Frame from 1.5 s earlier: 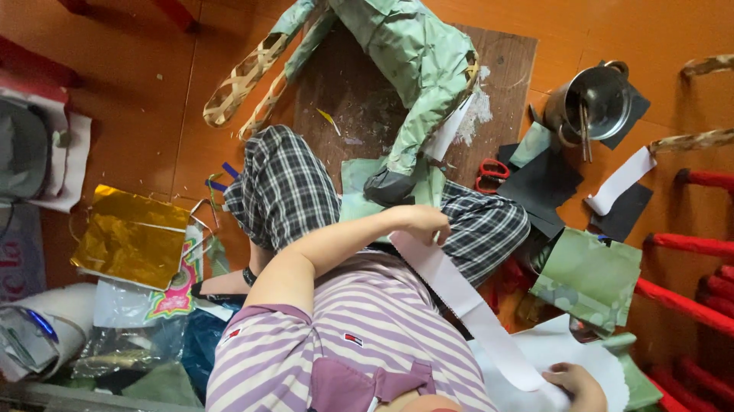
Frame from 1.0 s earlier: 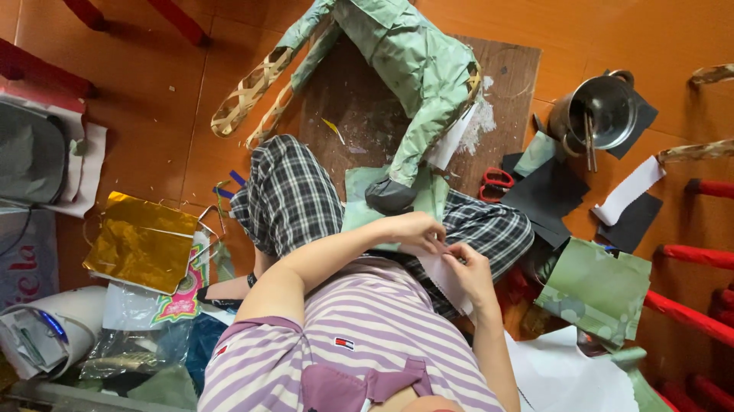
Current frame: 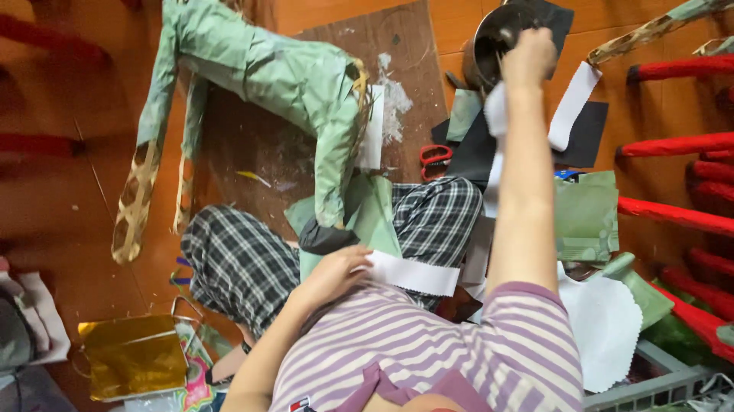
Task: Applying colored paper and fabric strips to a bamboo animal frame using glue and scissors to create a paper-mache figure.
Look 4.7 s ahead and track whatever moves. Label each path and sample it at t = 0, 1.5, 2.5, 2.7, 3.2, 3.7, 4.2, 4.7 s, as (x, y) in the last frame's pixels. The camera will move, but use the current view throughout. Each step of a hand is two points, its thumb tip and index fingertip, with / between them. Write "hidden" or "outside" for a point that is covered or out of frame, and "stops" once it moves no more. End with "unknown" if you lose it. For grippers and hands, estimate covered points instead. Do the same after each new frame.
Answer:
bamboo animal frame covered in green paper: (281, 78) (344, 144) (338, 157) (341, 159) (342, 154) (339, 143) (342, 146) (336, 149)
red paper strip with white backing: (495, 143) (442, 267) (403, 221) stops
long white paper strip with zigzag edge: (430, 278) (462, 296) stops
crumpled black paper piece: (326, 238) (340, 240) (336, 240) (336, 241) (339, 236) (344, 230) (343, 232) (337, 236)
left hand: (362, 276)/(369, 266) (332, 246)/(333, 249) (318, 245)/(341, 238) (327, 247)/(345, 239) (339, 225)/(344, 211) (348, 219)/(351, 203) (349, 217)/(354, 213) (348, 214)/(356, 216)
right hand: (532, 39)/(528, 37) (397, 252)/(390, 234) (350, 247)/(354, 236) (349, 241)/(356, 229) (342, 223)/(352, 217) (377, 220)/(382, 207) (356, 219)/(363, 218) (334, 238)/(350, 226)

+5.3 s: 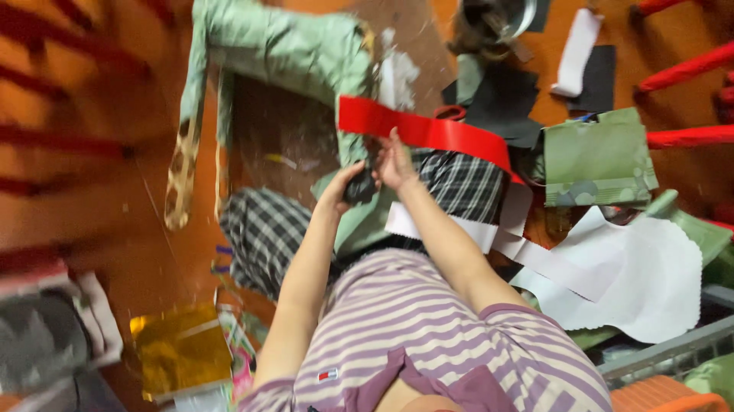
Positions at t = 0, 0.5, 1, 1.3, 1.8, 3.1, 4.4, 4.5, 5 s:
bamboo animal frame covered in green paper: (292, 51) (299, 54) (348, 105) (353, 111) (351, 119) (351, 119) (347, 109) (346, 108) (319, 108)
red paper strip with white backing: (434, 132) (436, 114) (420, 159) (416, 158) (413, 154) (401, 163) (367, 162) (352, 165) (348, 109)
crumpled black paper piece: (360, 187) (360, 191) (363, 198) (364, 200) (363, 198) (363, 198) (367, 200) (362, 201) (361, 203)
left hand: (362, 162)/(372, 169) (359, 161)/(370, 165) (357, 170)/(366, 166) (346, 165)/(353, 156) (331, 175)/(341, 178) (351, 177)/(356, 171) (353, 182)/(319, 158) (331, 175)/(285, 158) (344, 113)/(345, 99)
right hand: (394, 126)/(369, 135) (374, 146)/(371, 142) (387, 169)/(388, 167) (382, 171)/(380, 167) (379, 171)/(377, 168) (379, 175)/(378, 169) (357, 157)/(348, 165) (357, 156)/(347, 166) (347, 181)/(358, 153)

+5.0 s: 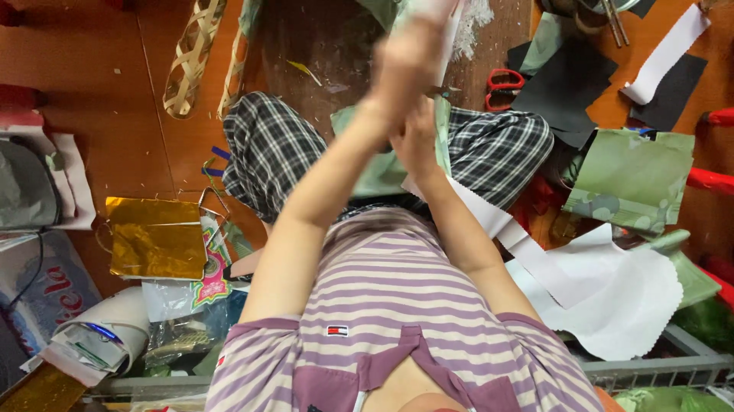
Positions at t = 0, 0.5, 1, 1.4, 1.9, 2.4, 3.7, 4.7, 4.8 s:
bamboo animal frame covered in green paper: (388, 11) (413, 17) (410, 16) (408, 15) (408, 3) (387, 3) outside outside outside
red paper strip with white backing: (434, 23) (456, 105) (445, 93) (445, 95) (406, 103) (381, 83) (392, 98) (400, 61) (398, 64)
crumpled black paper piece: (394, 142) (392, 143) (388, 144) (390, 143) (388, 144) hidden (377, 150) (372, 145) (372, 145)
left hand: (423, 27)/(432, 9) (405, 93)/(380, 55) (411, 114)/(395, 86) (413, 106)/(398, 80) (403, 106)/(376, 59) (436, 41)/outside (411, 104)/(371, 44) (411, 51)/outside (393, 49)/(367, 5)
right hand: (387, 112)/(411, 83) (425, 96)/(421, 90) (420, 112)/(420, 116) (390, 74)/(392, 81) (409, 61)/(383, 52) (392, 113)/(412, 77) (412, 41)/(387, 55) (429, 55)/(412, 65) (429, 58)/(421, 58)

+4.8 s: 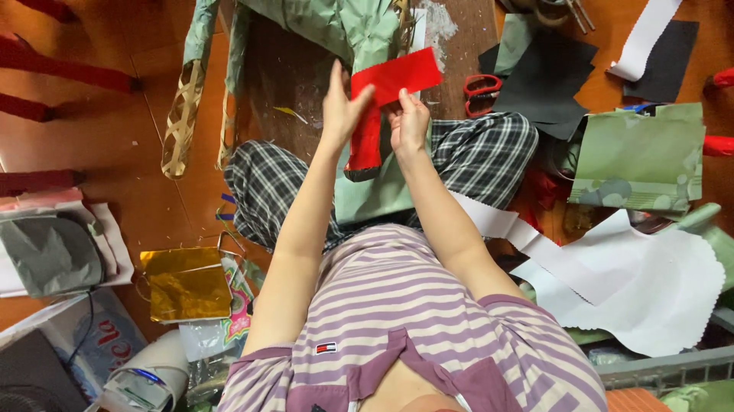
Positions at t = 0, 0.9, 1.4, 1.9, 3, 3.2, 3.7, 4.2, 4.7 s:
bamboo animal frame covered in green paper: (333, 17) (315, 10) (289, 5) (279, 46) (287, 22) (304, 6) outside outside outside
red paper strip with white backing: (376, 97) (364, 114) (370, 124) (369, 131) (372, 105) (381, 99) (380, 91) outside outside
crumpled black paper piece: (361, 174) (359, 183) (357, 184) (357, 194) (366, 167) (372, 154) (375, 150) (494, 36) (506, 44)
left hand: (368, 85)/(338, 53) (381, 110)/(345, 74) (375, 114)/(341, 76) (374, 130)/(334, 100) (362, 128)/(321, 106) (351, 146)/(342, 128) (177, 151)/(164, 140) (299, 86)/(279, 73) (327, 149)/(318, 139)
right hand: (405, 87)/(397, 88) (386, 74)/(400, 66) (385, 66)/(372, 59) (355, 72)/(339, 70) (385, 60)/(369, 59) (370, 41)/(351, 46) (398, 113)/(369, 121) (510, 39)/(527, 14) (572, 90)/(580, 82)

